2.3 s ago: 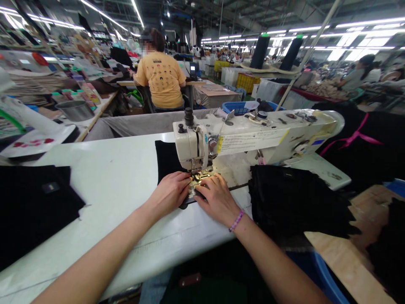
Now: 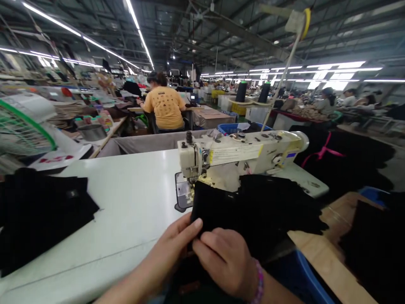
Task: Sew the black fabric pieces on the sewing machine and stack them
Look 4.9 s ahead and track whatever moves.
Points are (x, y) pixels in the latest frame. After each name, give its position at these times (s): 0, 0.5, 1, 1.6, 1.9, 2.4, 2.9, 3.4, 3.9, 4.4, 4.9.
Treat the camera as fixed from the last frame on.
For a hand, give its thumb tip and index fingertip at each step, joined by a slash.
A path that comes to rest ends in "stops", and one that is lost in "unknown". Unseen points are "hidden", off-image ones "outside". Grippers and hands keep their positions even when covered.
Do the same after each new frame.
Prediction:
black fabric piece with label: (225, 215) (191, 238) (192, 238) (198, 245) (209, 244) (190, 241) (200, 241) (174, 231) (186, 231) (194, 232) (197, 232)
left hand: (196, 222)/(204, 216) (187, 223)/(190, 199) (168, 210)/(171, 207) (160, 225)/(162, 242) (189, 231)/(193, 226) (179, 213)/(157, 221) (190, 206)/(191, 208) (137, 216)/(129, 223) (193, 215)/(199, 205) (193, 217)/(198, 213) (196, 213)/(203, 207)
right hand: (201, 257)/(191, 246) (206, 208)/(204, 190) (209, 206)/(204, 201) (214, 220)/(225, 225) (200, 218)/(211, 221) (206, 207)/(212, 202) (185, 223)/(186, 199) (217, 205)/(217, 206) (203, 212)/(201, 201) (203, 216)/(207, 215) (208, 211)/(205, 212)

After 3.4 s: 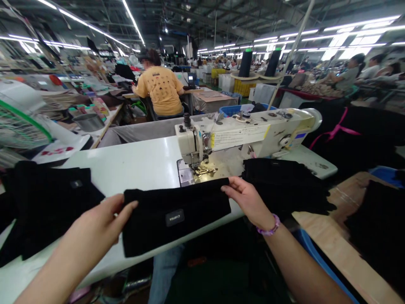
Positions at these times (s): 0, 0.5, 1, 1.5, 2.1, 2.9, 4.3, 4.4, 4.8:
black fabric piece with label: (176, 216) (188, 217) (196, 219) (199, 219) (202, 220) (200, 223) (196, 211) (196, 216) (199, 216)
left hand: (137, 203)/(131, 210) (194, 201)/(200, 191) (195, 204)/(199, 199) (197, 200)/(204, 193) (192, 198)/(195, 204) (193, 197)/(197, 204) unknown
right hand: (219, 190)/(220, 191) (205, 198)/(202, 187) (204, 202)/(209, 201) (209, 197)/(206, 198) (201, 204)/(207, 208) (205, 200)/(205, 203) (223, 188)/(228, 189) (222, 190)/(227, 193) (221, 188)/(224, 187)

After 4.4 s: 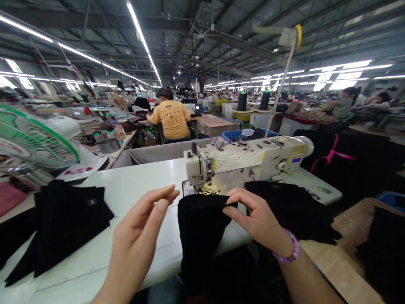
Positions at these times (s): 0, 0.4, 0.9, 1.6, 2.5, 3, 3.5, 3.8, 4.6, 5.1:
black fabric piece with label: (201, 232) (204, 233) (210, 243) (201, 247) (200, 242) (204, 242) (215, 231) (219, 248) (188, 254) (192, 253)
left hand: (169, 201)/(172, 190) (192, 213)/(193, 211) (207, 219)/(208, 213) (203, 212)/(204, 223) (195, 209)/(196, 214) unknown
right hand: (224, 209)/(229, 212) (224, 207)/(226, 206) (207, 215)/(212, 217) (209, 220)/(211, 217) (216, 218)/(222, 217) (235, 205)/(231, 206) (220, 207)/(214, 191) (214, 208)/(214, 194) (201, 268)/(220, 281) (200, 227)/(199, 214)

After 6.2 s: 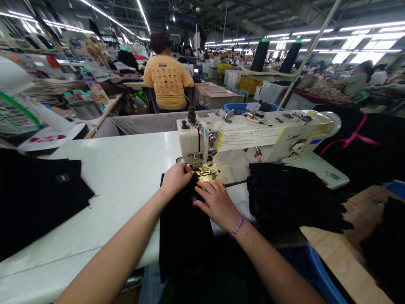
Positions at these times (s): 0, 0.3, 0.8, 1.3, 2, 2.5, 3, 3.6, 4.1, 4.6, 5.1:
black fabric piece with label: (184, 225) (184, 224) (183, 222) (182, 221) (176, 225) (180, 226) (185, 221) (183, 217) (183, 211) (181, 200) (176, 179)
left hand: (189, 172)/(189, 177) (189, 171)/(189, 176) (170, 202)/(170, 193) (167, 277)/(168, 279) (159, 287)/(166, 298) (155, 279)/(165, 295) (162, 275)/(169, 293) (204, 246)/(208, 243) (205, 227)/(209, 213) (201, 212)/(204, 199) (196, 194)/(199, 184)
right hand: (194, 203)/(193, 190) (194, 202)/(193, 189) (208, 215)/(197, 207) (176, 270)/(163, 272) (171, 280)/(154, 284) (210, 238)/(201, 227) (212, 233)/(214, 247) (212, 231)/(212, 246) (214, 240)/(208, 243) (209, 230)/(202, 229) (204, 203)/(202, 206)

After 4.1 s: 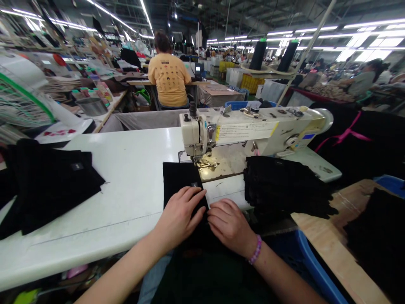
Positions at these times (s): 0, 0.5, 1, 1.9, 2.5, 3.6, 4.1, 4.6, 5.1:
black fabric piece with label: (184, 196) (182, 187) (178, 169) (174, 155) (172, 155) (47, 180) (47, 180) stops
black fabric piece with label: (286, 183) (286, 183) (286, 183) (286, 183) (286, 183) (286, 183) (286, 183) (283, 182) (236, 177)
left hand: (203, 210)/(207, 198) (200, 198)/(203, 187) (196, 183)/(199, 175) (193, 170)/(194, 170) (191, 173)/(190, 163) (29, 159)/outside (177, 193)/(176, 174) (191, 197)/(190, 187) (210, 190)/(213, 180)
right hand: (211, 220)/(206, 223) (207, 212)/(200, 212) (203, 191)/(201, 193) (196, 177)/(196, 176) (198, 190)/(197, 183) (199, 193)/(197, 188) (242, 188)/(234, 182) (276, 167)/(270, 170) (225, 203)/(208, 190)

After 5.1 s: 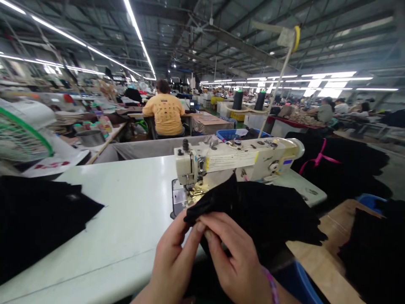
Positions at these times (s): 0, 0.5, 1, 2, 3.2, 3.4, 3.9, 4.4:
black fabric piece with label: (225, 207) (192, 257) (203, 265) (182, 253) (185, 254) (185, 258) (184, 260) (175, 247)
left hand: (202, 221)/(205, 210) (183, 218)/(185, 207) (191, 217)/(190, 225) (183, 217)/(185, 220) (182, 231)/(192, 217) (181, 228)/(189, 222) (184, 223)/(190, 223) (142, 208)/(140, 209)
right hand: (215, 234)/(199, 221) (192, 216)/(195, 213) (196, 236)/(205, 228) (189, 228)/(193, 227) (195, 221)/(196, 223) (195, 219)/(195, 223) (194, 221)/(193, 226) (209, 207)/(204, 207)

